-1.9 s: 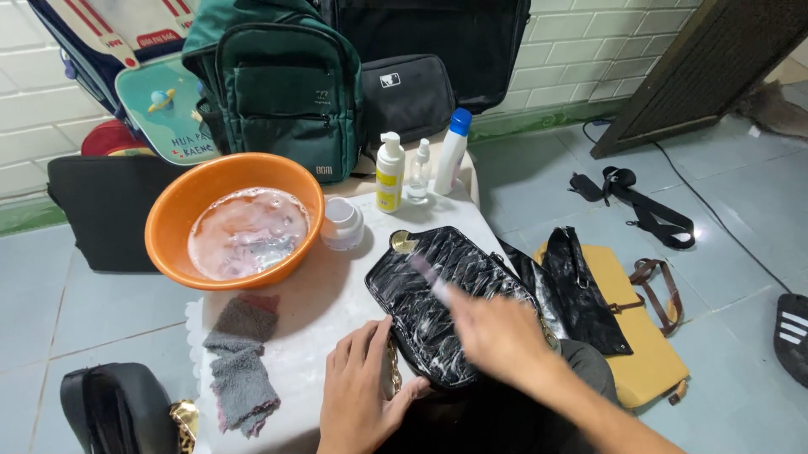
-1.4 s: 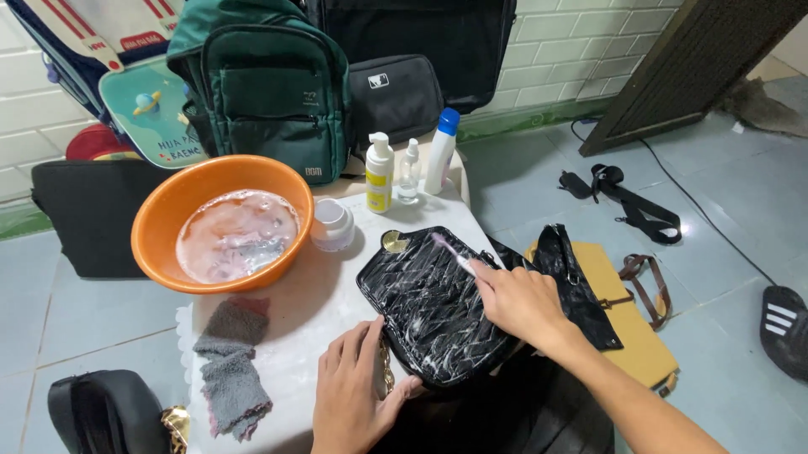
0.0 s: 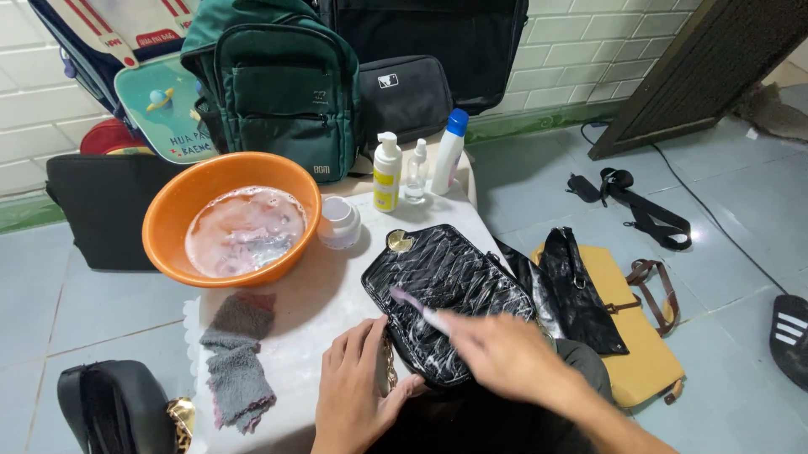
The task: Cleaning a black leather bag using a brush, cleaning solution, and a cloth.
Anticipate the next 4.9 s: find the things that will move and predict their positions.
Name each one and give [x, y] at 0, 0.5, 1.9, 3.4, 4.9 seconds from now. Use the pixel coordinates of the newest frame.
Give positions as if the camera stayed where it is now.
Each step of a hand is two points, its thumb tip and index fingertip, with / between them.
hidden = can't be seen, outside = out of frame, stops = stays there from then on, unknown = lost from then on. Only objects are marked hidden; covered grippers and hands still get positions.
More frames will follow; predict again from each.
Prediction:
purple and white toothbrush: [431, 317] [422, 321] [485, 329] [497, 372] [517, 383]
right hand: [461, 336]/[440, 321] [451, 346]/[424, 323] [510, 363]/[485, 325] [523, 407]/[504, 361] [541, 411]/[532, 383]

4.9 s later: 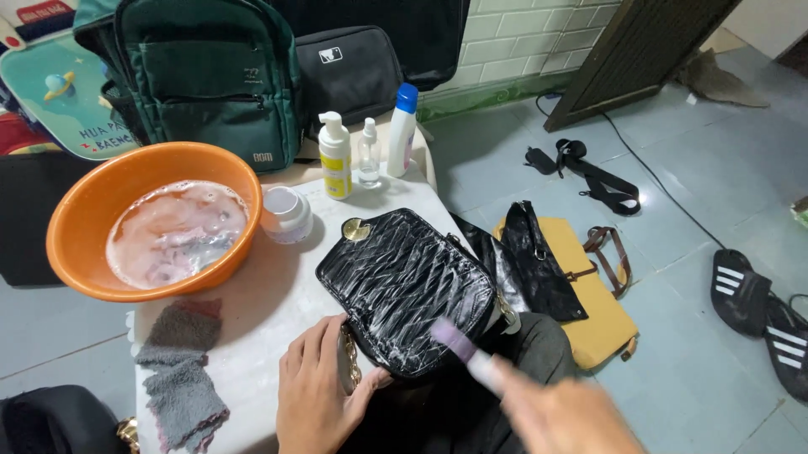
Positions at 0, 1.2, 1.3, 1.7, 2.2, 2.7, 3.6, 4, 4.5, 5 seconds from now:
purple and white toothbrush: [481, 364] [413, 373] [433, 327] [402, 341] [413, 331] [442, 308] [404, 348] [437, 317] [432, 341] [427, 353]
right hand: [505, 391]/[496, 362] [448, 412]/[425, 375] [460, 356]/[443, 324] [431, 374]/[413, 340] [438, 363]/[409, 324] [464, 337]/[453, 310] [437, 382]/[419, 345] [466, 343]/[444, 304] [460, 366]/[441, 338] [464, 385]/[436, 355]

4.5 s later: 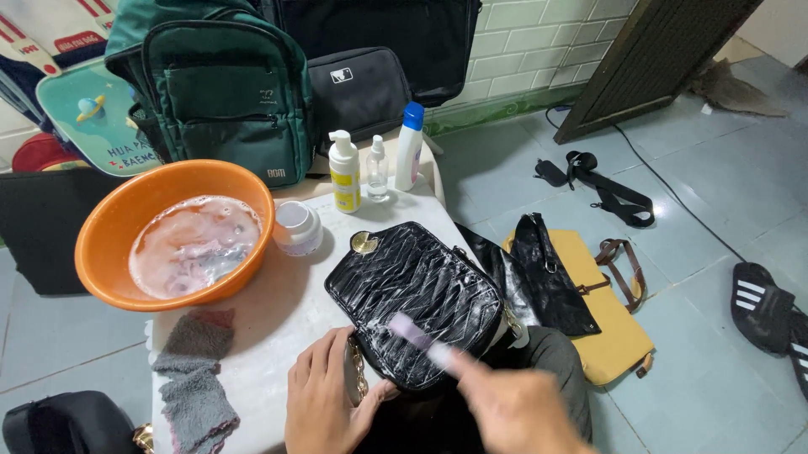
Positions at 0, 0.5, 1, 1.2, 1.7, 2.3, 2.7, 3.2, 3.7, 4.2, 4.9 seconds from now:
purple and white toothbrush: [439, 353] [435, 365] [464, 281] [461, 285] [446, 341] [471, 329] [483, 312] [503, 315] [485, 337] [470, 353] [479, 327]
right hand: [467, 378]/[448, 350] [471, 397]/[444, 367] [485, 305]/[467, 271] [487, 303]/[468, 281] [476, 373]/[455, 346] [498, 365]/[480, 329] [513, 344]/[506, 315] [526, 346]/[519, 320] [513, 359]/[505, 353] [490, 378]/[475, 351] [499, 356]/[478, 327]

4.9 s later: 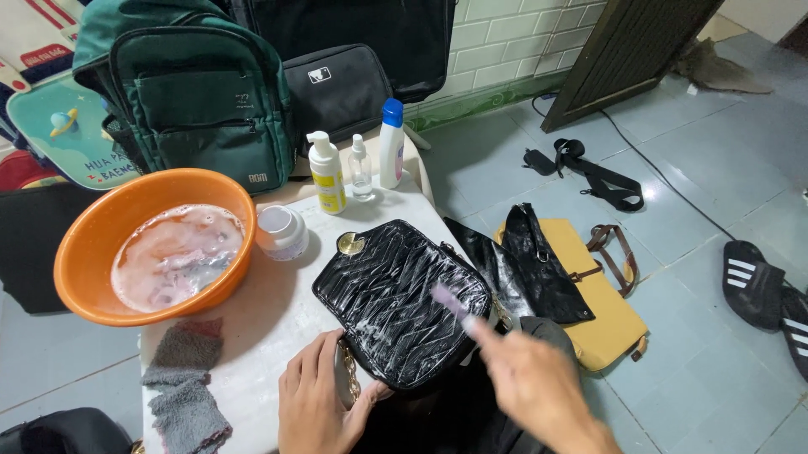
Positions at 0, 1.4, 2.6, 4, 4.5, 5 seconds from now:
purple and white toothbrush: [470, 323] [468, 323] [458, 371] [411, 285] [409, 248] [424, 257]
right hand: [491, 352]/[468, 323] [493, 347]/[464, 314] [487, 398]/[455, 369] [439, 314]/[418, 277] [436, 274]/[422, 246] [450, 276]/[422, 251]

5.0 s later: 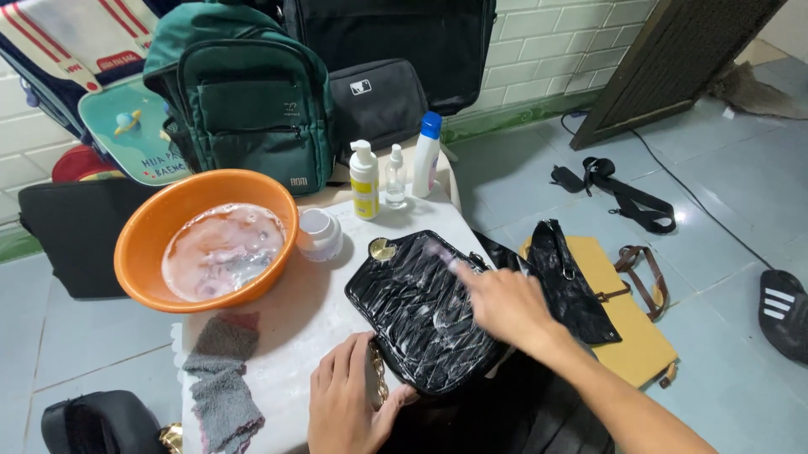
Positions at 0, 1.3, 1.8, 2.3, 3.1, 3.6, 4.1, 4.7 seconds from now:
purple and white toothbrush: [456, 266] [399, 312] [442, 279] [451, 318] [458, 342] [461, 290] [419, 331] [423, 284]
right hand: [481, 286]/[455, 261] [430, 332]/[401, 316] [465, 298]/[449, 283] [478, 340]/[445, 315] [489, 377]/[459, 346] [486, 314]/[474, 292] [443, 358]/[422, 335] [445, 308]/[426, 290]

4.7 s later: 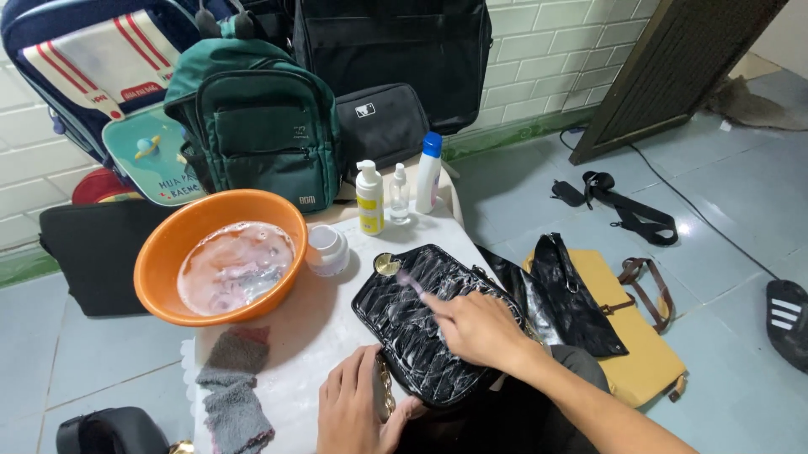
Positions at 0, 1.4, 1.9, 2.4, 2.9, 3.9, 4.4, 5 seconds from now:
purple and white toothbrush: [424, 295] [481, 394] [505, 400] [424, 328] [249, 248] [236, 257] [242, 243] [291, 257]
left hand: [418, 399]/[375, 348] [418, 399]/[374, 344] [420, 399]/[375, 348] [417, 401]/[374, 348] [406, 389]/[362, 342] [404, 390]/[357, 344] [401, 393]/[355, 346] [409, 396]/[362, 347]
right hand: [446, 318]/[427, 301] [506, 427]/[484, 399] [532, 429]/[503, 399] [462, 357]/[434, 335] [255, 248]/[257, 242] [249, 256]/[268, 261] [253, 239]/[264, 248] [315, 250]/[318, 261]

